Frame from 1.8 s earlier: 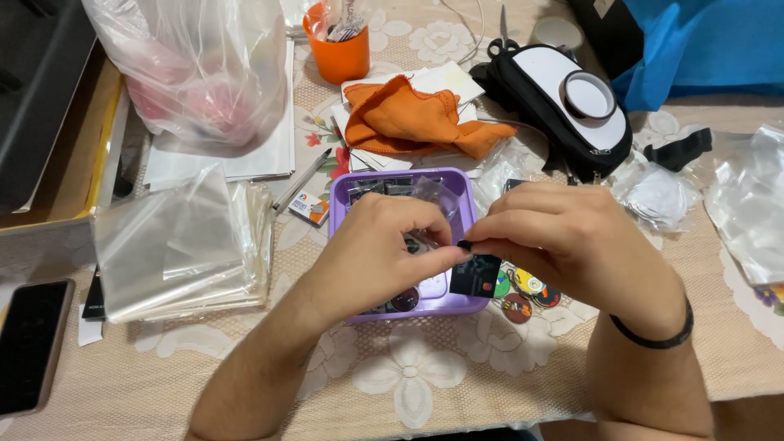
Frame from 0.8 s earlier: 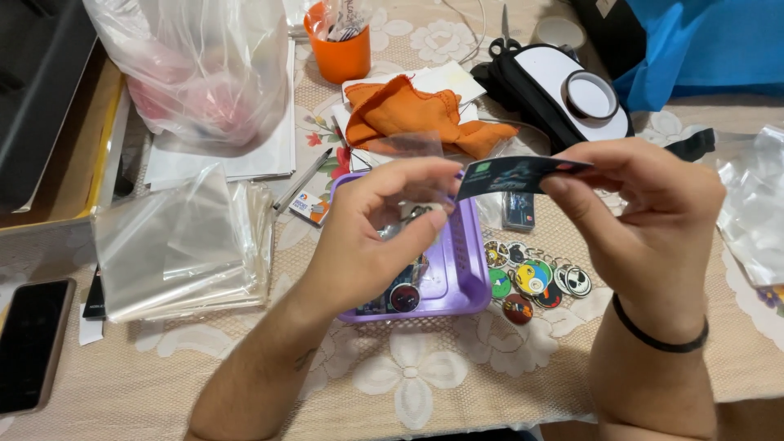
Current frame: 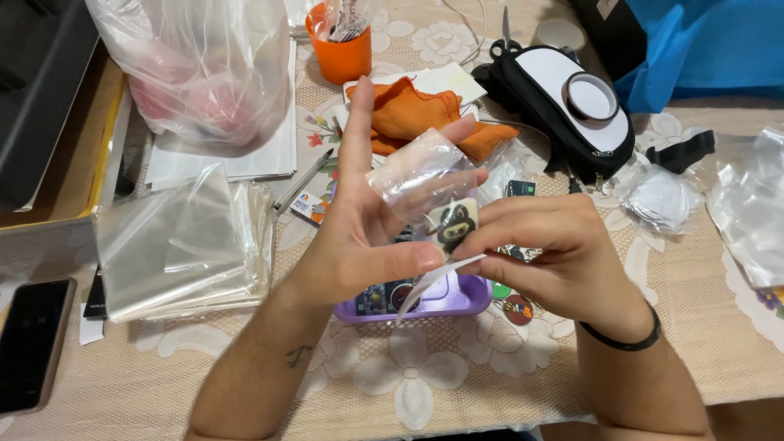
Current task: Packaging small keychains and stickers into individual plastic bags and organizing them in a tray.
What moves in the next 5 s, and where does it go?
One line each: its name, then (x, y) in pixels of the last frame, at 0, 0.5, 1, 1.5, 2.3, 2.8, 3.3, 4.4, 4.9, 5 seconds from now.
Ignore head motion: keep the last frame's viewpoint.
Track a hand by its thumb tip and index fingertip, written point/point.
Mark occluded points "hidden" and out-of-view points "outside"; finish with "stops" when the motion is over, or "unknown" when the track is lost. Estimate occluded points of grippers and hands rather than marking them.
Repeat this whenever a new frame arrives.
dark printed card sticker with white back: (435, 277) (437, 275) (435, 269) (577, 251) (562, 268) (524, 249) (494, 264) (487, 246) (465, 239) (465, 239)
small clear bag with black-and-white cartoon keychain: (434, 196) (444, 193) (440, 206) (474, 238) (477, 253) (477, 261) (480, 262) (460, 253) (462, 243) (462, 243)
left hand: (437, 255)/(365, 87) (430, 219)/(456, 183) (424, 195)/(430, 187) (471, 257)/(462, 252) (471, 276)/(463, 269) (477, 278)/(470, 270) (476, 267)/(484, 257) (457, 266)/(481, 239) (449, 259)/(481, 230) (448, 259)/(481, 228)
right hand: (463, 264)/(463, 256) (470, 263)/(468, 256) (462, 262)/(459, 255) (631, 247)/(646, 232) (634, 263)/(620, 246) (579, 251)/(560, 237) (498, 276)/(499, 253) (530, 248)/(524, 240) (523, 235)/(507, 226) (519, 232)/(500, 222)

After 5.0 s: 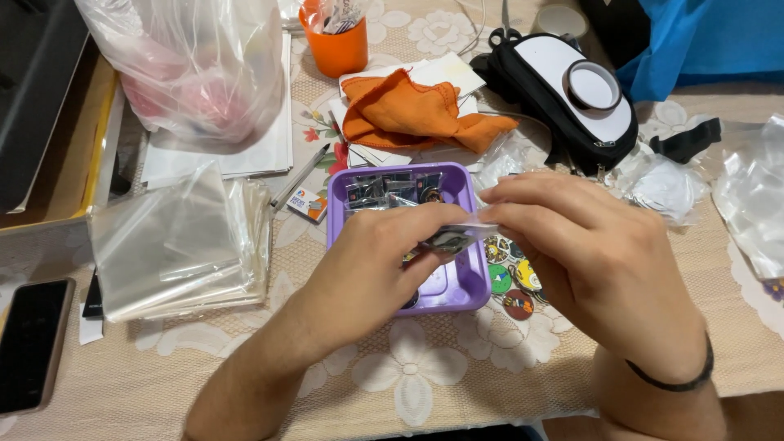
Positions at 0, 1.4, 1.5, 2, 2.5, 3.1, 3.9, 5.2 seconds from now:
dark printed card sticker with white back: (458, 234) (450, 225) (450, 225) (458, 225) (461, 242) (444, 232) (452, 227) (438, 225)
small clear bag with black-and-white cartoon keychain: (456, 238) (457, 227) (457, 228) (462, 229) (463, 241) (443, 229) (452, 223) (439, 226)
left hand: (442, 254)/(476, 222) (449, 243)/(460, 192) (451, 243)/(460, 192) (467, 254)/(469, 195) (455, 220)/(448, 218) (435, 203)/(417, 197) (435, 205)/(435, 196) (437, 207)/(436, 203)
right hand: (513, 226)/(493, 216) (507, 211)/(505, 212) (509, 209)/(498, 207) (507, 215)/(560, 156) (475, 225)/(513, 164) (445, 241)/(458, 208) (478, 204)/(492, 197) (463, 207)/(460, 197)

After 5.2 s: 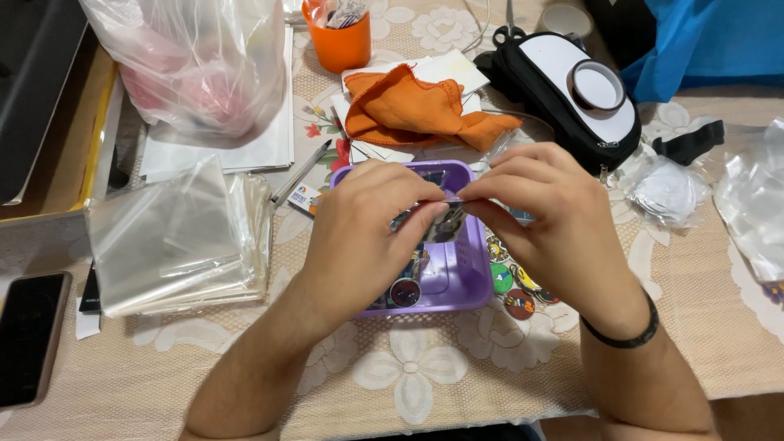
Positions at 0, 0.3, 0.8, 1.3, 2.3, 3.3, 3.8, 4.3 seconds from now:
dark printed card sticker with white back: (446, 220) (453, 200) (441, 208) (438, 213) (440, 207) stops
small clear bag with black-and-white cartoon keychain: (446, 222) (454, 203) (442, 212) (439, 217) (440, 210) stops
plastic-wrapped pack of dark card stickers: (530, 184) (530, 184) (530, 184) (530, 184) (530, 184) (535, 201) (549, 200) (587, 191)
left hand: (444, 203)/(442, 199) (434, 188)/(430, 171) (431, 182)/(425, 171) (425, 192)/(430, 167) (431, 186)/(429, 183) (426, 259)/(429, 252) (417, 296)/(417, 288) (415, 294)/(413, 286)
right hand: (469, 203)/(466, 193) (460, 185)/(460, 181) (449, 192)/(446, 189) (447, 214)/(444, 168) (440, 230)/(454, 134) (530, 187)/(539, 149) (555, 176)/(552, 178) (502, 183)/(521, 162)

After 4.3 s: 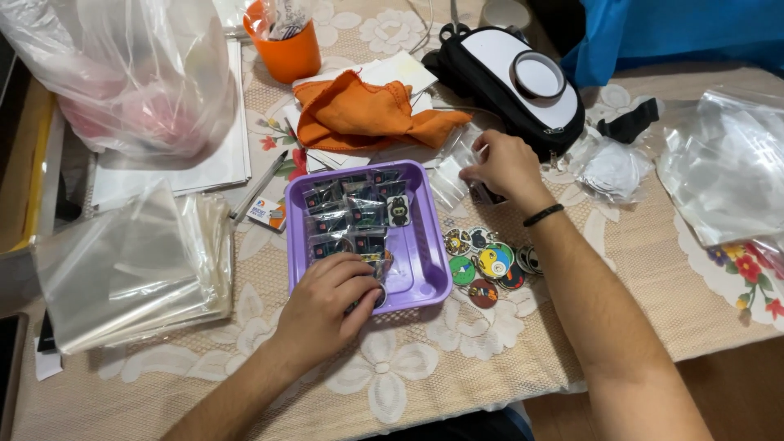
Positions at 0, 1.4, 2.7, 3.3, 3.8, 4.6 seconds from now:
small clear zip bag: (456, 165) (458, 168) (480, 179) (487, 174) (442, 197) hidden
round dark keychain with yellow design: (457, 241) (457, 241) (457, 241) (457, 241) (472, 252) (516, 284)
left hand: (378, 293)/(377, 286) (444, 207)/(443, 186) (462, 168)/(466, 151) (436, 194)/(444, 188) (425, 203)/(443, 195) (446, 246)/(451, 235)
right hand: (460, 176)/(476, 154) (465, 167)/(467, 153) (488, 189)/(459, 181) (471, 226)/(471, 217) (445, 252)/(439, 234) (552, 307)/(564, 307)

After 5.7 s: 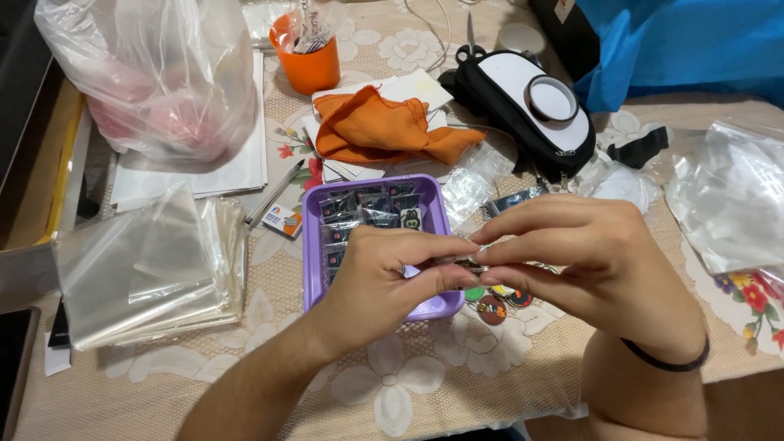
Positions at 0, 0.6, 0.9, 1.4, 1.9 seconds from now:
small clear zip bag: (466, 267) (459, 269) (448, 270) (436, 267) (421, 285)
round dark keychain with yellow design: (466, 265) (457, 274) (444, 277) (433, 273) (416, 296)
left hand: (472, 275)/(479, 251) (465, 259)/(475, 237) (458, 247)/(468, 228) (444, 239)/(456, 222) (439, 243)/(450, 197)
right hand: (490, 279)/(483, 265) (480, 262)/(474, 256) (473, 274)/(458, 254) (519, 169)/(541, 143) (527, 195)/(537, 199)

